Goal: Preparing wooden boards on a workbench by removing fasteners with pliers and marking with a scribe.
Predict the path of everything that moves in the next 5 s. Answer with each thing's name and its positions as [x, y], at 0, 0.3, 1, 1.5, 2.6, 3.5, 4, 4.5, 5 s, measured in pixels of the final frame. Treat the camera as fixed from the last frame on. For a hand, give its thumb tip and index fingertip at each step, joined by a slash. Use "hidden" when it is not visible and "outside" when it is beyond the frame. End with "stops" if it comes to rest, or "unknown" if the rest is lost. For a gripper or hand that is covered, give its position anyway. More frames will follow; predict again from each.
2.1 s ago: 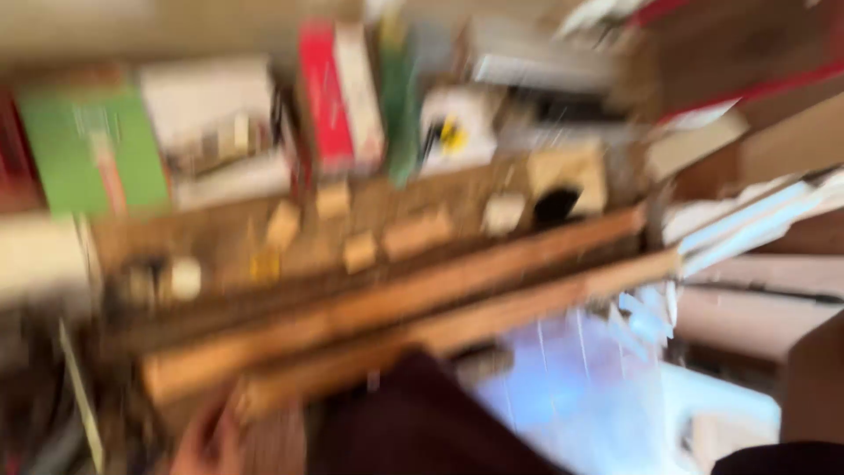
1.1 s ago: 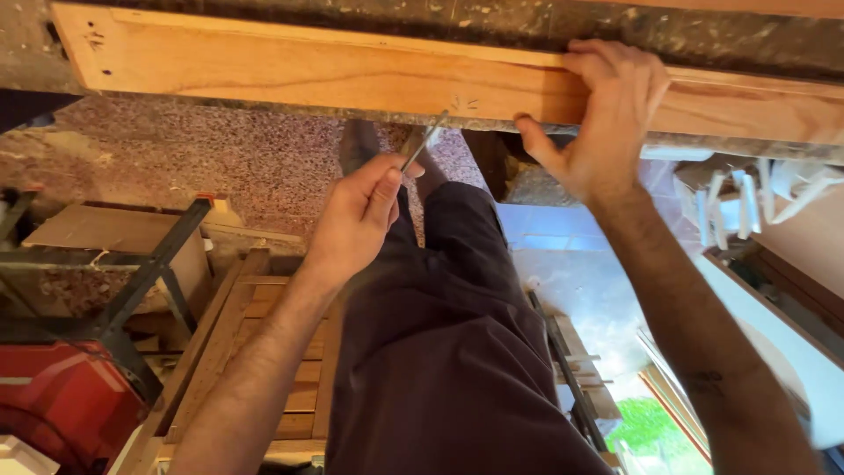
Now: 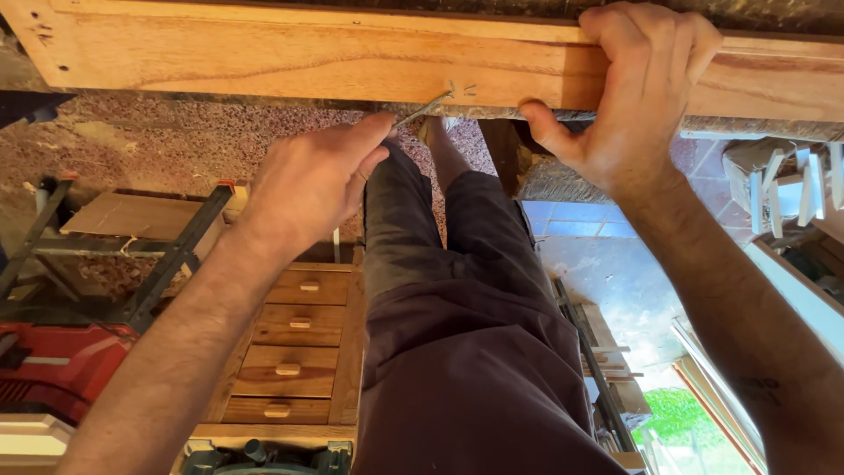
red-handled flat screwdriver: [394, 125] [396, 130] [394, 126] [387, 109] [474, 173] [498, 183] [496, 169] [506, 162] [514, 166]
left hand: [385, 154]/[393, 119] [387, 153]/[393, 133] [383, 133]/[408, 154] [377, 137]/[364, 119] [469, 187]/[494, 199] [483, 192]/[506, 209] [494, 184]/[519, 197] [505, 182]/[532, 187] [500, 177]/[536, 192]
right hand: [524, 105]/[590, 26] [524, 108]/[587, 27] [524, 98]/[592, 25] [514, 105]/[578, 28] [524, 114]/[587, 31] [534, 128]/[594, 51] [527, 125]/[587, 49] [517, 130]/[592, 52] [525, 135]/[598, 57]

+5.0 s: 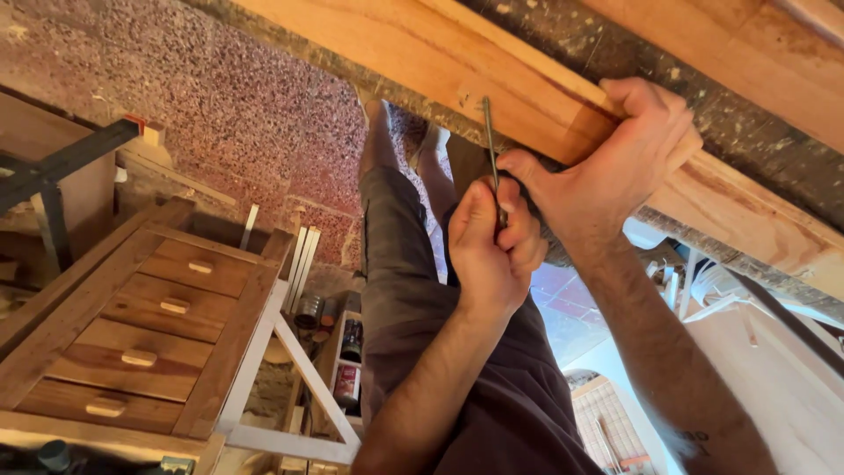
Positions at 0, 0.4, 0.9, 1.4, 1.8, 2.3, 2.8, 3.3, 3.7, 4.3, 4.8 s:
red-handled flat screwdriver: [496, 178] [481, 165] [681, 316] [807, 327] [804, 303] [811, 288] [807, 282] [809, 281] [807, 289] [811, 282] outside
left hand: [479, 185]/[510, 211] [468, 178]/[488, 204] [677, 331]/[671, 340] [815, 340]/[799, 339] [809, 316]/[791, 316] [816, 293]/[795, 311] [813, 285]/[793, 303] [812, 286]/[797, 305] [809, 296]/[798, 302] [819, 285]/[797, 303] outside
right hand: [512, 153]/[607, 96] [487, 150]/[603, 88] [788, 325]/outside outside outside outside outside outside outside outside outside

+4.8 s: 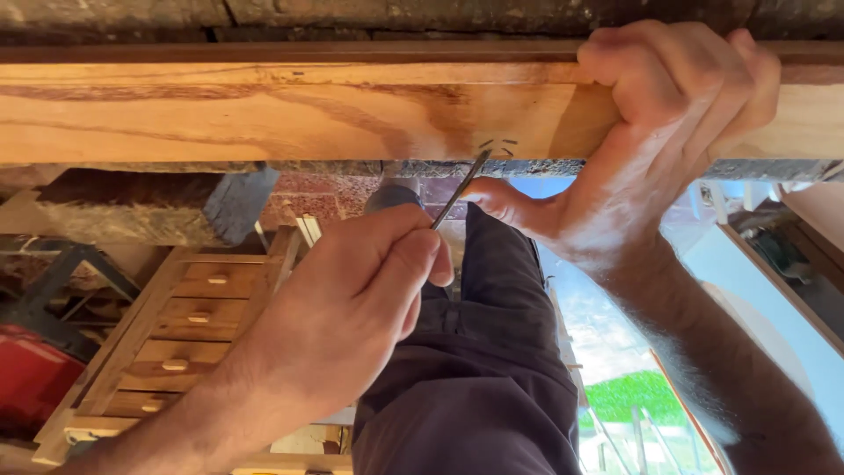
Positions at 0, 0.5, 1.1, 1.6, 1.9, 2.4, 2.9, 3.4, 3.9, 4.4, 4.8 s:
red-handled flat screwdriver: [437, 223] [431, 209] [419, 190] [434, 194] [452, 205] [488, 214] [487, 210] [483, 212] [505, 217] [439, 217] [481, 204]
left hand: [427, 233]/[437, 290] [425, 218]/[414, 262] [409, 204]/[404, 216] [428, 204]/[423, 229] [444, 218]/[443, 243] [477, 227]/[501, 252] [481, 224]/[499, 245] [478, 227]/[495, 257] [495, 225]/[519, 255] [434, 234]/[453, 221] [478, 235]/[482, 216]
right hand: [469, 204]/[595, 60] [481, 217]/[602, 60] [450, 191]/[585, 64] [461, 188]/[586, 61] [482, 187]/[591, 55] [510, 195]/[601, 53] [508, 200]/[598, 55] [478, 199]/[586, 68] [496, 178]/[587, 83] [461, 237]/[584, 66] [449, 230]/[578, 77]

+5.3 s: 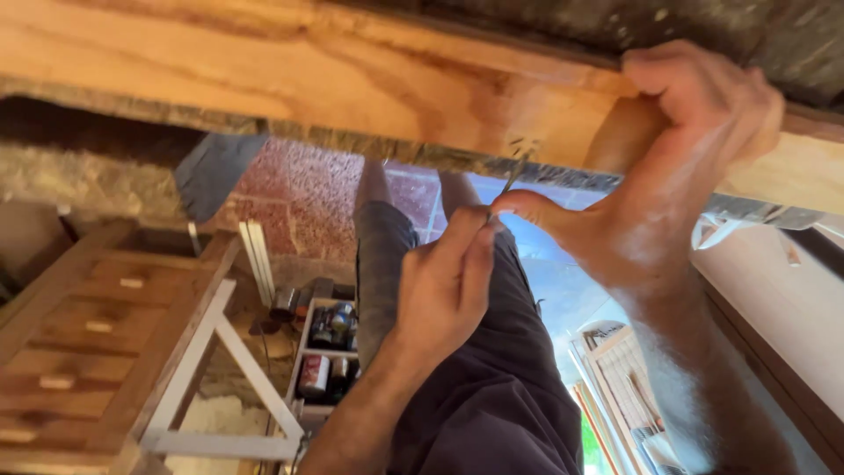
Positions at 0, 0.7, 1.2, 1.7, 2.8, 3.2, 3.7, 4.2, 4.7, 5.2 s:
red-handled flat screwdriver: [493, 212] [507, 193] [503, 218] [490, 200] [439, 158] [453, 164] [527, 178] [295, 444] hidden outside
left hand: [483, 231]/[494, 215] [497, 228]/[502, 202] [504, 242]/[512, 234] [473, 227]/[488, 226] [424, 173]/[427, 183] [442, 182]/[438, 199] [503, 240]/[482, 269] outside/[316, 464] unknown
right hand: [486, 205]/[626, 81] [514, 165]/[633, 59] [477, 179]/[624, 62] [488, 201]/[624, 57] [486, 132]/[630, 49] [510, 138]/[641, 43] [600, 229]/[688, 79] [558, 263]/[750, 122] unknown

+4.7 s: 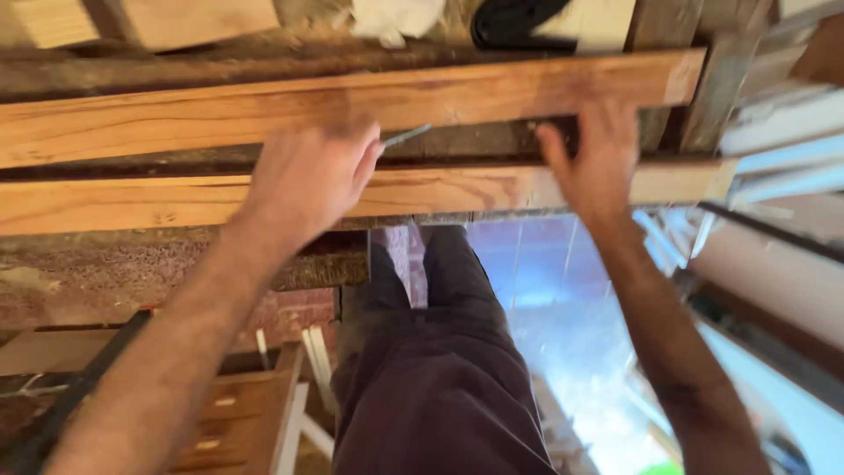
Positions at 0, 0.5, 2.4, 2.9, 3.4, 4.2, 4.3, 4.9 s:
red-handled flat screwdriver: [384, 144] [398, 122] [404, 141] [414, 141] [438, 151] [467, 145] [464, 139] [447, 160]
left hand: [382, 154]/[368, 151] [393, 123]/[382, 109] [399, 144]/[393, 150] [410, 147]/[404, 152] [438, 158]/[434, 156] [473, 153]/[465, 151] [455, 158]/[448, 152] [446, 172]/[441, 166]
right hand: [545, 127]/[565, 101] [521, 132]/[542, 58] unknown

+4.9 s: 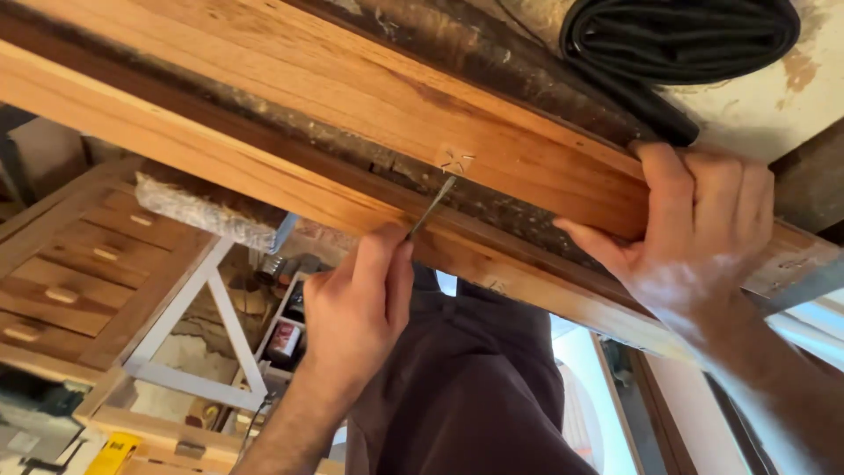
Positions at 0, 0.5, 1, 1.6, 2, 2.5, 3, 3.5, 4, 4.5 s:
red-handled flat screwdriver: [413, 231] [405, 209] [417, 217] [452, 230] [474, 234] [460, 227] [453, 268] [91, 359] outside outside
left hand: [402, 248]/[399, 235] [361, 238]/[378, 233] [410, 221]/[408, 239] [452, 242]/[443, 234] [467, 245]/[471, 252] [457, 242]/[452, 238] [446, 277]/[446, 275] [92, 376]/[89, 355] outside outside
right hand: [563, 228]/[653, 150] [552, 237]/[644, 156] [566, 233]/[657, 146] [559, 232]/[649, 156] [567, 240]/[656, 158] [561, 240]/[653, 158] [560, 247]/[657, 170] [515, 277]/[618, 200] outside outside

